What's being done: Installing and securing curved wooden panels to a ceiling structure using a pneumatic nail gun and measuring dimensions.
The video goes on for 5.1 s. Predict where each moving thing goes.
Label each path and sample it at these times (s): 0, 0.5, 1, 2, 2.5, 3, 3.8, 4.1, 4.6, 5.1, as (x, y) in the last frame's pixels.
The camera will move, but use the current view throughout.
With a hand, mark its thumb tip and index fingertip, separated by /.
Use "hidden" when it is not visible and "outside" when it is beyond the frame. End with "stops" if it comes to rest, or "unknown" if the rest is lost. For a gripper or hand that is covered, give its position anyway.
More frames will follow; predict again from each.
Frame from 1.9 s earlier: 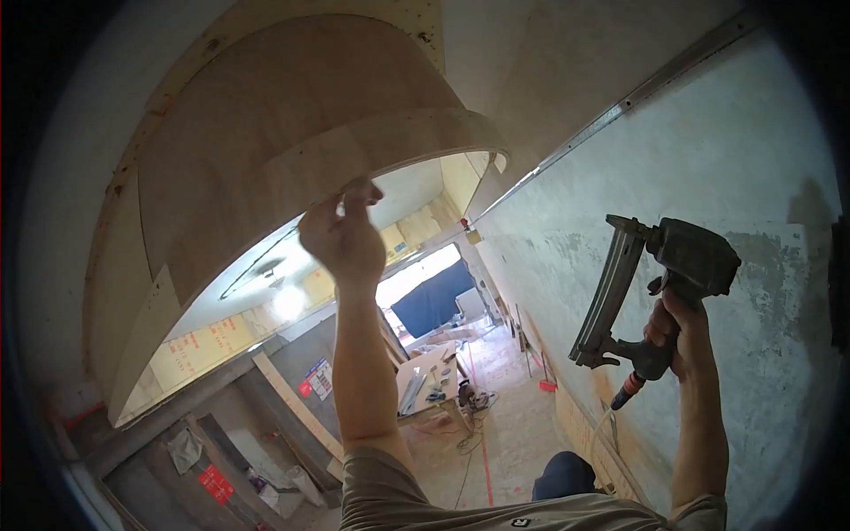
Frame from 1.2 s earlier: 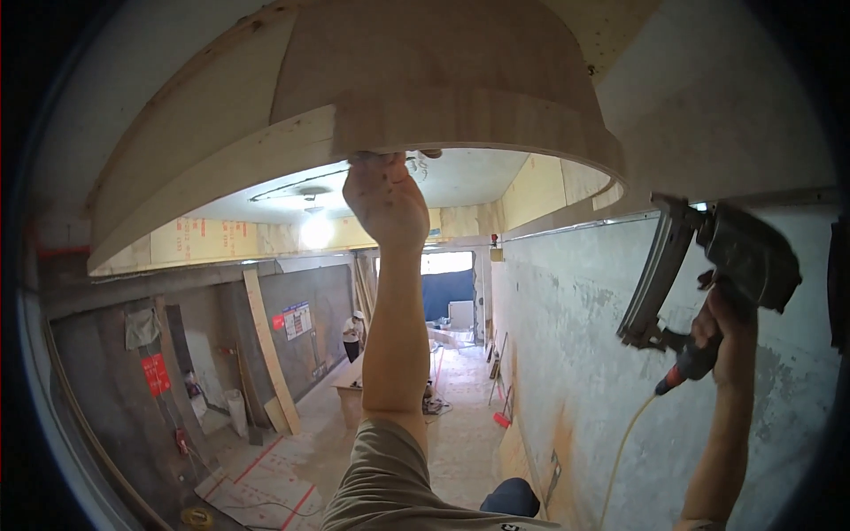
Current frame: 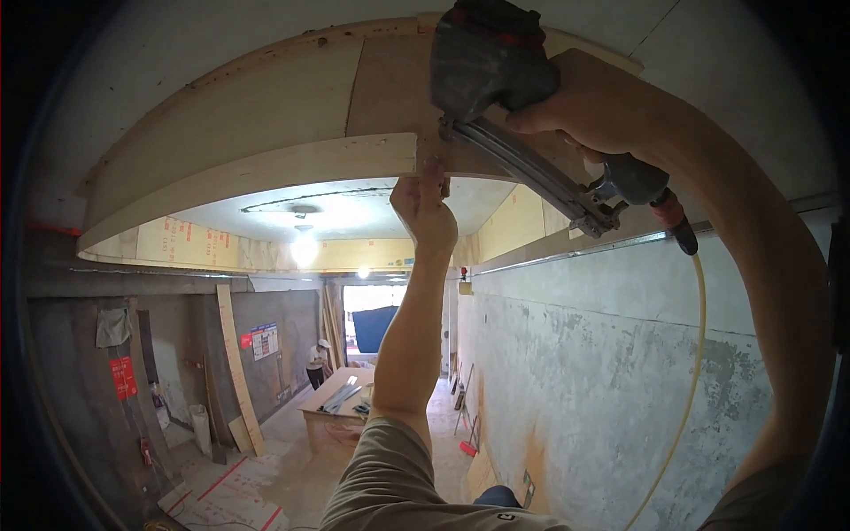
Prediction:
gray pneumatic nail gun with air hose: (515, 82) (508, 89) (602, 83) (624, 125) (613, 131) (601, 123) (574, 101) (553, 106) (525, 100) (667, 144)
left hand: (433, 159)/(438, 185) (428, 160)/(431, 197) (493, 212)/(474, 218) (498, 175)/(498, 121) (498, 177)/(499, 121) (454, 177)/(453, 109) (425, 183)/(421, 108) (427, 180)/(415, 109) (426, 183)/(413, 108) (479, 176)/(503, 115)
right hand: (511, 129)/(540, 135) (504, 127)/(536, 138) (598, 122)/(626, 138) (617, 162)/(637, 178) (605, 170)/(618, 179) (593, 167)/(595, 173) (563, 154)/(569, 158) (542, 153)/(548, 149) (520, 146)/(530, 146) (650, 177)/(670, 198)

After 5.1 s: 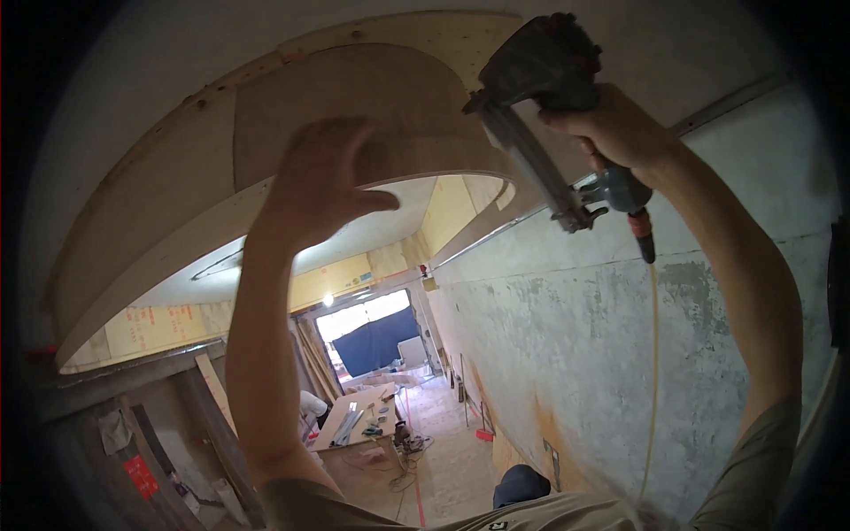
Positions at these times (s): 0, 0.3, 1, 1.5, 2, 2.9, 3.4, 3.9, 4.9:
gray pneumatic nail gun with air hose: (551, 86) (532, 116) (546, 124) (553, 131) (545, 117) (562, 142) (622, 235) (615, 315) (647, 362)
left hand: (371, 186)/(374, 119) (419, 181)/(414, 126) (419, 180)/(412, 125) (422, 175)/(412, 118) (422, 176)/(414, 118) (420, 181)/(410, 120) (411, 183)/(412, 120) (471, 170)/(479, 138) (536, 205)/(536, 207)
right hand: (543, 127)/(572, 141) (517, 155)/(549, 165) (532, 160)/(551, 167) (542, 159)/(553, 169) (531, 154)/(548, 164) (547, 171)/(555, 178) (608, 248)/(612, 258) (600, 325)/(601, 333) (636, 364)/(637, 378)

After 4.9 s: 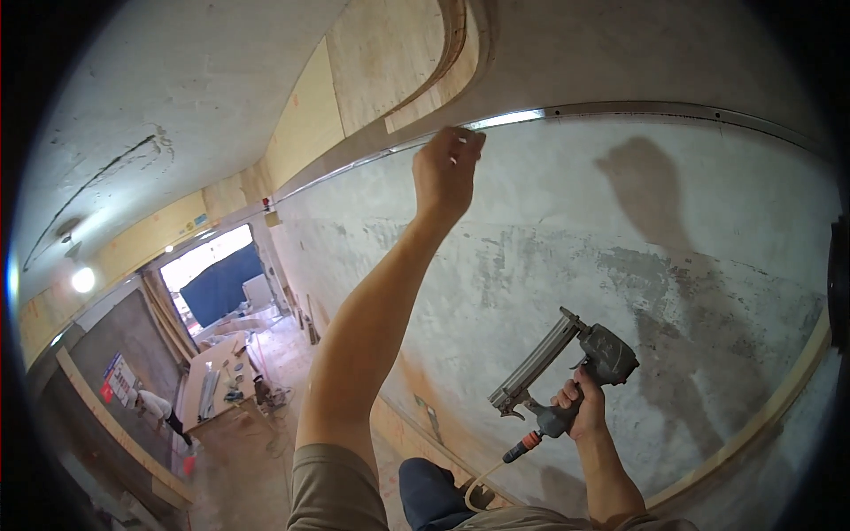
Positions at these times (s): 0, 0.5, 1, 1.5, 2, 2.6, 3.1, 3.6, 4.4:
gray pneumatic nail gun with air hose: (594, 365) (584, 371) (565, 371) (562, 371) (575, 377) (583, 389) (605, 401) (607, 379) (584, 498)
left hand: (478, 138)/(473, 141) (474, 108)/(440, 110) (474, 90)/(458, 72) (472, 63)/(465, 34) (489, 63)/(459, 74) (486, 82)/(466, 93) (493, 92)/(516, 109) (415, 134)/(434, 158) (420, 113)/(400, 109)
right hand: (580, 367)/(580, 382) (572, 378)/(571, 390) (550, 374)/(548, 390) (545, 375)/(543, 384) (559, 378)/(553, 388) (566, 387)/(561, 397) (582, 395)/(586, 402) (565, 384)/(580, 382) (561, 481)/(568, 491)

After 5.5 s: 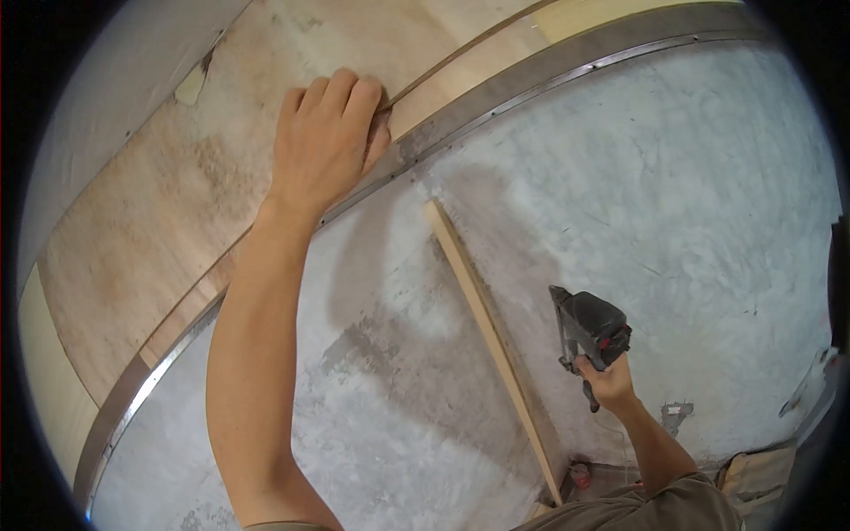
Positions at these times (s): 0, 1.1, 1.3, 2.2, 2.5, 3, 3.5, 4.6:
gray pneumatic nail gun with air hose: (591, 333) (597, 331) (571, 322) (617, 363) (570, 265) (565, 224) (555, 230) (588, 199)
left hand: (378, 113)/(368, 93) (412, 93)/(431, 19) (408, 98)/(440, 36) (436, 81)/outside (404, 93)/outside (410, 108)/outside (408, 107)/outside (432, 105)/outside
right hand: (579, 360)/(582, 334) (583, 354)/(588, 337) (564, 341)/(567, 330) (599, 386)/(609, 369) (564, 308)/(563, 286) (556, 277)/(555, 246) (531, 272)/(525, 251) (566, 238)/(535, 217)

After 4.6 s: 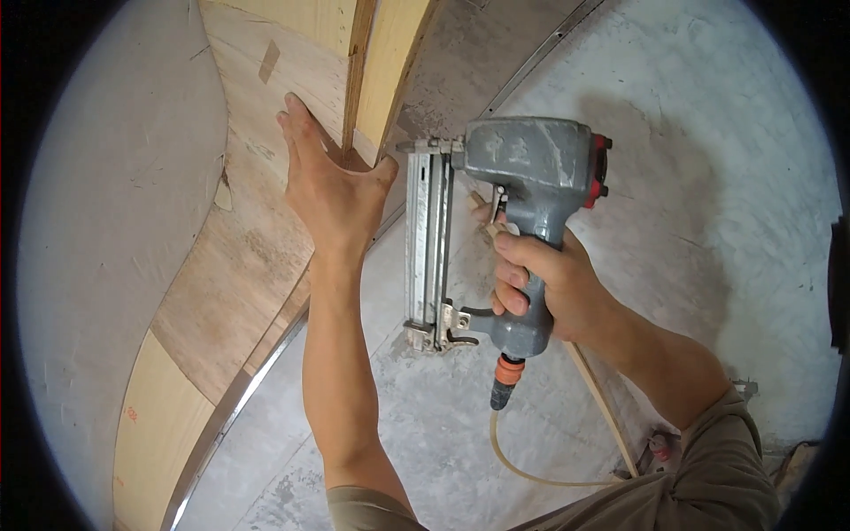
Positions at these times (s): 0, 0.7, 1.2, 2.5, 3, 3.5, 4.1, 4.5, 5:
gray pneumatic nail gun with air hose: (525, 192) (524, 186) (537, 206) (538, 208) (584, 214) (629, 254) (620, 272) (628, 273) (632, 276)
left hand: (382, 157)/(292, 99) (385, 155)/(295, 94) (389, 153)/(299, 91) (390, 152)/(299, 92) (383, 160)/(298, 99) (377, 164)/(282, 110) (347, 195)/(276, 148) (346, 206)/(281, 158) (337, 169)/(278, 141)
right hand: (500, 240)/(480, 225) (507, 247)/(485, 217) (505, 256)/(490, 220) (498, 256)/(492, 232) (549, 267)/(549, 260) (602, 294)/(602, 285) (600, 303)/(600, 297) (603, 305)/(604, 299) (605, 308)/(608, 306)

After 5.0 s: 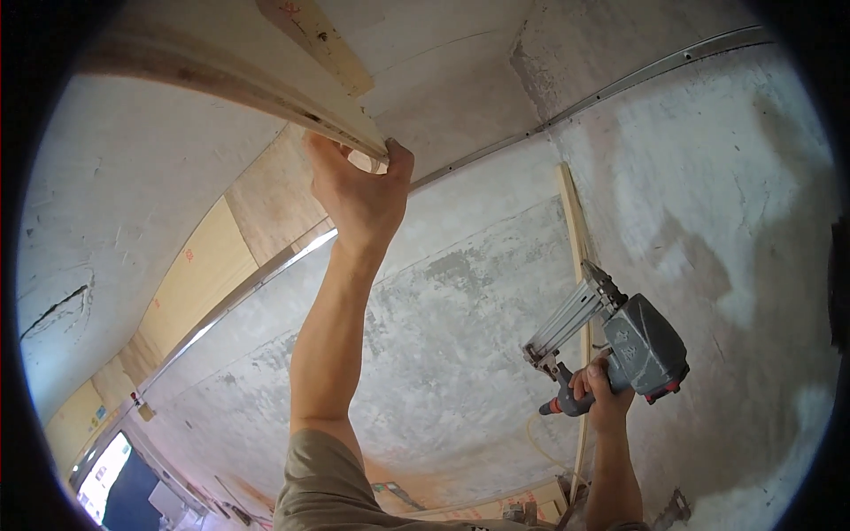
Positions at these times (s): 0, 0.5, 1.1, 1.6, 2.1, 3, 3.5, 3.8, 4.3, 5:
gray pneumatic nail gun with air hose: (631, 354) (616, 316) (611, 307) (623, 303) (612, 298) (561, 290) (539, 267) (514, 274) (509, 265) (523, 318)
left hand: (395, 143)/(337, 109) (411, 212)/(351, 191) (399, 214)/(318, 218) (390, 209)/(307, 213) (386, 211)/(303, 221) (407, 175)/(317, 139) (399, 182)/(316, 139) (398, 184)/(314, 139) (398, 182)/(315, 138) (410, 181)/(318, 135)
right hand: (590, 364)/(595, 363) (581, 348)/(589, 335) (579, 338)/(584, 331) (593, 338)/(598, 329) (586, 333)/(590, 323) (515, 329)/(523, 340) (491, 309)/(499, 317) (472, 321)/(483, 332) (474, 313)/(485, 328) (467, 347)/(477, 362)

